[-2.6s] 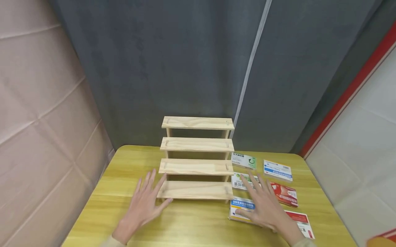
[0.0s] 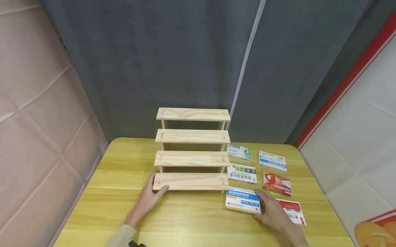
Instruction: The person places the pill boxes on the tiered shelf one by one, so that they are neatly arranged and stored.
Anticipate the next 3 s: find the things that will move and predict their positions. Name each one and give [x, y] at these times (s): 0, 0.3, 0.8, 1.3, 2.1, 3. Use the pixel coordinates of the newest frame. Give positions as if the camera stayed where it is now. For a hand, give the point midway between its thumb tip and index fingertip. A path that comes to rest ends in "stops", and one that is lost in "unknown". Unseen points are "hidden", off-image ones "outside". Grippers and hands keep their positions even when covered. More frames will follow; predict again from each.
blue, white and yellow pill box: [243, 200] [245, 200] [252, 193] [256, 177] [248, 157] [233, 143]
right hand: [254, 205] [257, 204] [264, 199] [269, 187] [262, 165] [247, 149]

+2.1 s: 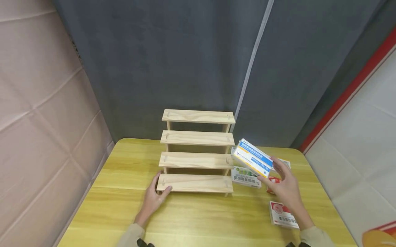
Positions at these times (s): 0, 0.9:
blue, white and yellow pill box: [253, 159] [238, 144]
right hand: [266, 168] [251, 151]

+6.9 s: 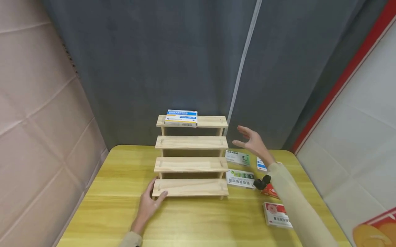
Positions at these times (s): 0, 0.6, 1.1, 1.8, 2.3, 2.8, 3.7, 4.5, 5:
white pill box with green leaf pictures: [240, 179] [240, 179] [240, 179] [240, 179] [240, 179] [240, 179] [241, 178] [248, 167] [249, 158]
right hand: [236, 134] [247, 144] [251, 155] [251, 166] [250, 174] [249, 178] [251, 181] [260, 172] [261, 164]

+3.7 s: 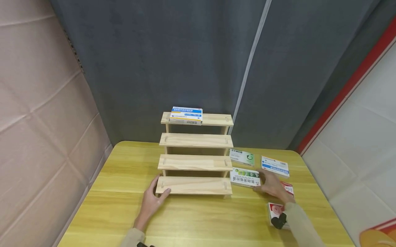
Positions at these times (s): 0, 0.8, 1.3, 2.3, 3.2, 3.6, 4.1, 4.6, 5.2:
white pill box with green leaf pictures: [246, 178] [253, 167] [254, 158] [255, 140] [246, 131] [241, 125] [235, 123] [229, 121] [224, 120]
right hand: [255, 181] [265, 173] [266, 164] [268, 149] [259, 138] [254, 132] [248, 128] [243, 126] [237, 124]

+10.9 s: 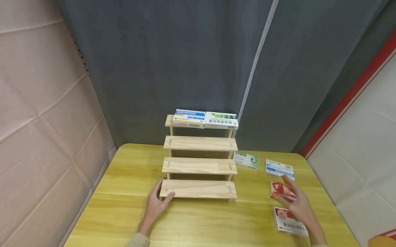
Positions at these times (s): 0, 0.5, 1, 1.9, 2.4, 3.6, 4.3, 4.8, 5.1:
white pill box with red band: [291, 222] [291, 222] [291, 222] [294, 222] [296, 223] [294, 216] [294, 208] [292, 199] [294, 193]
right hand: [280, 186] [291, 197] [299, 209] [299, 220] [304, 224] [307, 223] [309, 219] [308, 210] [309, 205]

